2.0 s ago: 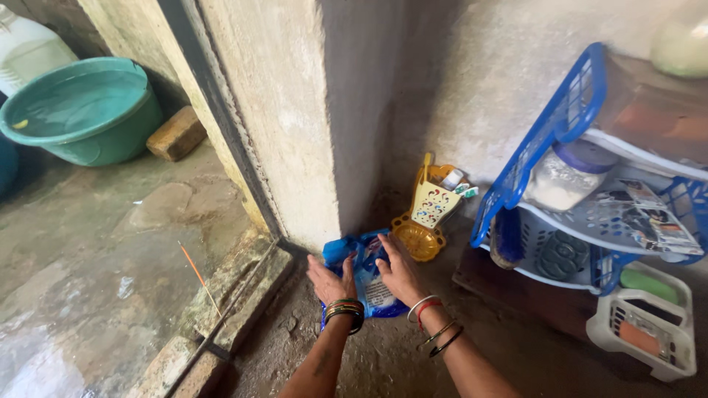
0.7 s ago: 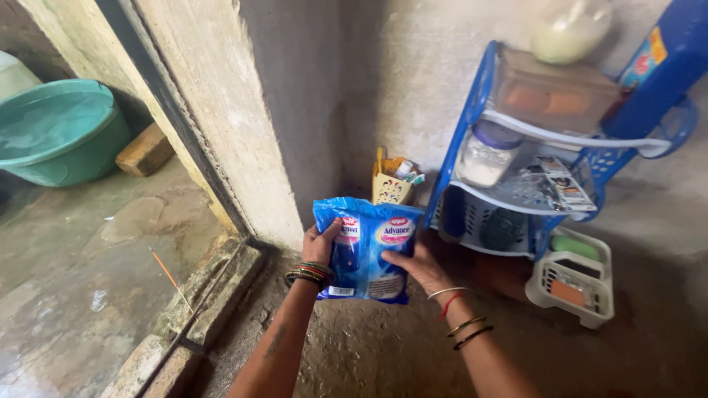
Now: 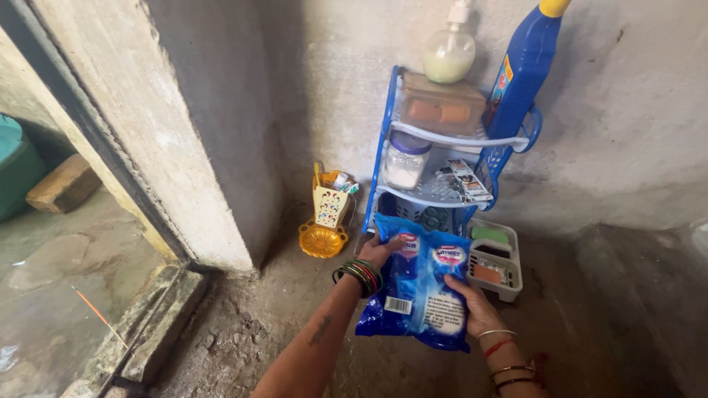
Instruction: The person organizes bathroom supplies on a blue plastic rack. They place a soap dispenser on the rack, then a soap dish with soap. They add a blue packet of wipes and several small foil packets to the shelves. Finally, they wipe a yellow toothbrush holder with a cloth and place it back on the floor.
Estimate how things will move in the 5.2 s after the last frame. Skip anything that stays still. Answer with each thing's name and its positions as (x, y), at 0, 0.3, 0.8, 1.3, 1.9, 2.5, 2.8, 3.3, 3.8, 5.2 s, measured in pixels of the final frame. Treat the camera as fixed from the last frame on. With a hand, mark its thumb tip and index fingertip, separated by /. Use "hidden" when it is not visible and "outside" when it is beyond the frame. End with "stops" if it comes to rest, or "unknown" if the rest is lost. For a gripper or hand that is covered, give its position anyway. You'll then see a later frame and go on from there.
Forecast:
blue detergent packet: (417, 283) (417, 286) (408, 273) (422, 252) (414, 249) (402, 245) (404, 245) (426, 255) (443, 244) (472, 192)
strip of foil sachets: (467, 180) (467, 180) (467, 180) (457, 170) (455, 176) (487, 228) (498, 287) (442, 292) stops
left hand: (399, 241)/(393, 239) (401, 258)/(402, 258) (396, 268)/(388, 251) (413, 252)/(408, 236) (403, 246)/(397, 235) (386, 238)/(382, 226) (387, 238)/(384, 223) (411, 243)/(400, 231) (427, 228)/(423, 216) (443, 199)/(430, 199)
right hand: (446, 277)/(441, 271) (447, 277)/(441, 270) (437, 262)/(436, 259) (449, 188)/(458, 162) (465, 183)/(451, 171) (485, 230)/(466, 211) (472, 266)/(457, 253) (489, 220)/(477, 216) (499, 253)/(473, 237) (515, 182)/(504, 169)

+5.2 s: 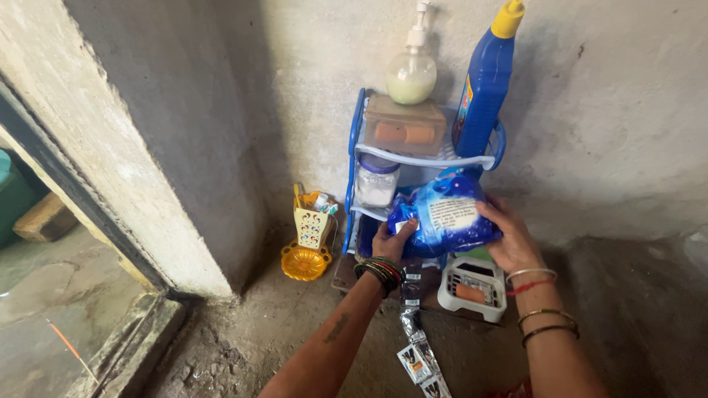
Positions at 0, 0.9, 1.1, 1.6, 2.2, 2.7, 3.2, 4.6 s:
blue detergent packet: (442, 214) (435, 198) (434, 200) (442, 200) (432, 204) stops
strip of foil sachets: (414, 326) (414, 326) (414, 326) (414, 326) (413, 327) (418, 324) (411, 321) (388, 313)
left hand: (414, 222)/(404, 221) (425, 214)/(392, 185) (426, 228)/(409, 195) (429, 216)/(413, 191) (421, 244)/(386, 232) (417, 252)/(417, 253) (411, 269)/(412, 266) (388, 252)/(388, 250)
right hand: (480, 205)/(472, 190) (453, 206)/(475, 183) (454, 208)/(472, 191) (453, 229)/(492, 216) (432, 243)/(445, 212) (446, 247)/(432, 216) (441, 239)/(432, 210) (391, 267)/(387, 258)

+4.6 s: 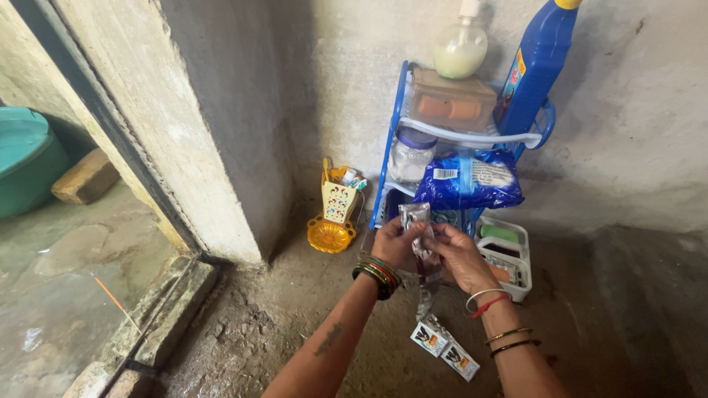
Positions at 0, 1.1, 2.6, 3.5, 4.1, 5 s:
strip of foil sachets: (425, 282) (427, 279) (425, 257) (413, 230) (421, 243) (408, 217)
left hand: (423, 225)/(423, 223) (431, 234)/(429, 225) (419, 224)/(421, 227) (397, 200)/(397, 205) (417, 231)/(415, 231) (390, 196)/(393, 199)
right hand: (426, 239)/(421, 231) (440, 233)/(436, 231) (449, 230)/(445, 222) (427, 277)/(424, 278) (446, 240)/(434, 242) (422, 271)/(416, 271)

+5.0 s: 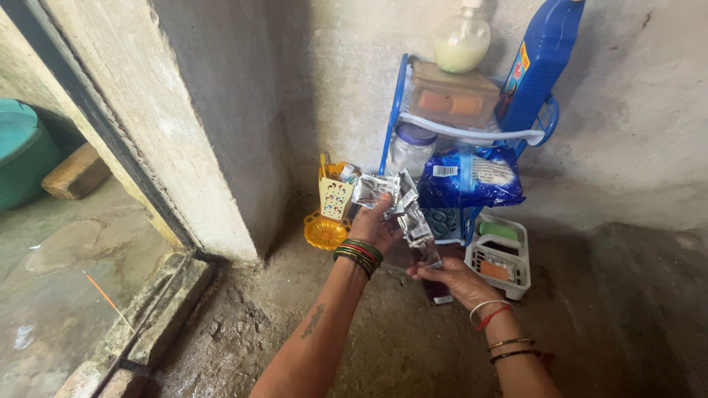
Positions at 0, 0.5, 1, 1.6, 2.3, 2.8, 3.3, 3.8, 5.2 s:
strip of foil sachets: (407, 216) (429, 232) (440, 215) (475, 159) (484, 161) (475, 172) stops
left hand: (389, 194)/(392, 196) (430, 225)/(421, 214) (443, 215)/(435, 205) (479, 170)/(442, 135) (488, 192)/(462, 155) (446, 192)/(434, 171) (387, 217)/(383, 195) (375, 250)/(374, 227) (416, 242)/(421, 218)
right hand: (420, 270)/(415, 270) (459, 228)/(447, 229) (455, 222)/(466, 204) (491, 175)/(490, 164) (494, 189)/(495, 167) (494, 198)/(504, 175) (447, 214)/(457, 190) (401, 244)/(403, 221) (435, 238)/(431, 225)

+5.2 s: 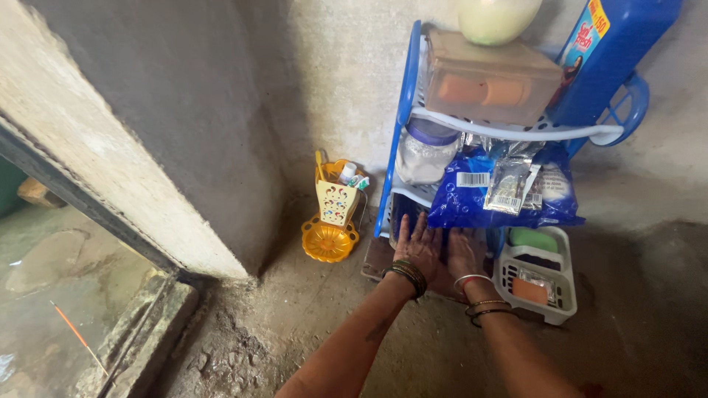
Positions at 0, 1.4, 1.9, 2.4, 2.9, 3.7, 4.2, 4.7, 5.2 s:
yellow toothbrush holder with brushes: (334, 208) (334, 208) (334, 208) (334, 208) (338, 209) (308, 272) (407, 315) (472, 342) (468, 327)
left hand: (433, 252)/(439, 224) (409, 268)/(407, 234) (354, 243)/(349, 211) (331, 228)/(325, 196) (329, 225)/(321, 194) (311, 262)/(280, 220) (398, 275)/(395, 265) (474, 315)/(446, 291) (462, 303)/(451, 289)
right hand: (455, 240)/(450, 224) (434, 249)/(445, 234) (370, 244)/(370, 219) (345, 214)/(340, 192) (345, 207)/(346, 181) (323, 253)/(317, 244) (425, 297)/(416, 286) (531, 322)/(518, 313) outside/(546, 373)

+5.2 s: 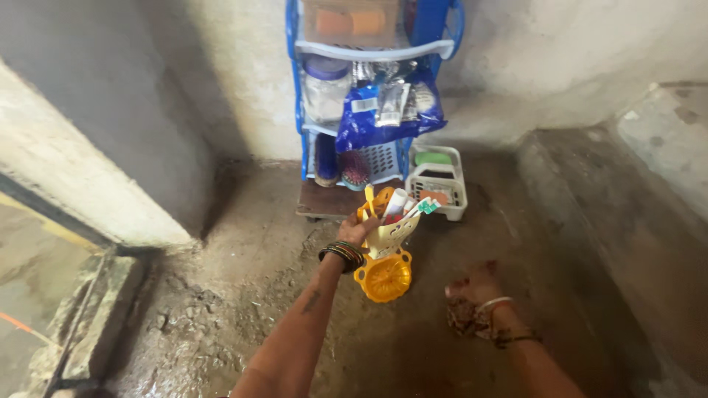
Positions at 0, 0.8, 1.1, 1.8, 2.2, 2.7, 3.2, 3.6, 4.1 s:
yellow toothbrush holder with brushes: (387, 240) (300, 233) (260, 222) (241, 240) (246, 248) (233, 228) (238, 194) (240, 197) (242, 205)
red patterned cloth: (469, 312) (273, 225) (265, 215) (227, 222) (181, 256) (187, 237) (69, 217) (76, 207) (54, 218)
left hand: (378, 220)/(371, 215) (281, 206)/(281, 206) (239, 205)/(233, 203) (227, 233)/(213, 235) (240, 237)/(220, 235) (204, 211)/(203, 213) (195, 184)/(200, 182) (197, 178)/(206, 178) (199, 173)/(202, 176)
right hand: (448, 289)/(455, 267) (303, 215)/(308, 196) (286, 194)/(284, 186) (274, 189)/(269, 186) (236, 238)/(236, 219) (248, 211)/(248, 202) (214, 191)/(207, 178) (226, 185)/(212, 170) (214, 195)/(198, 176)

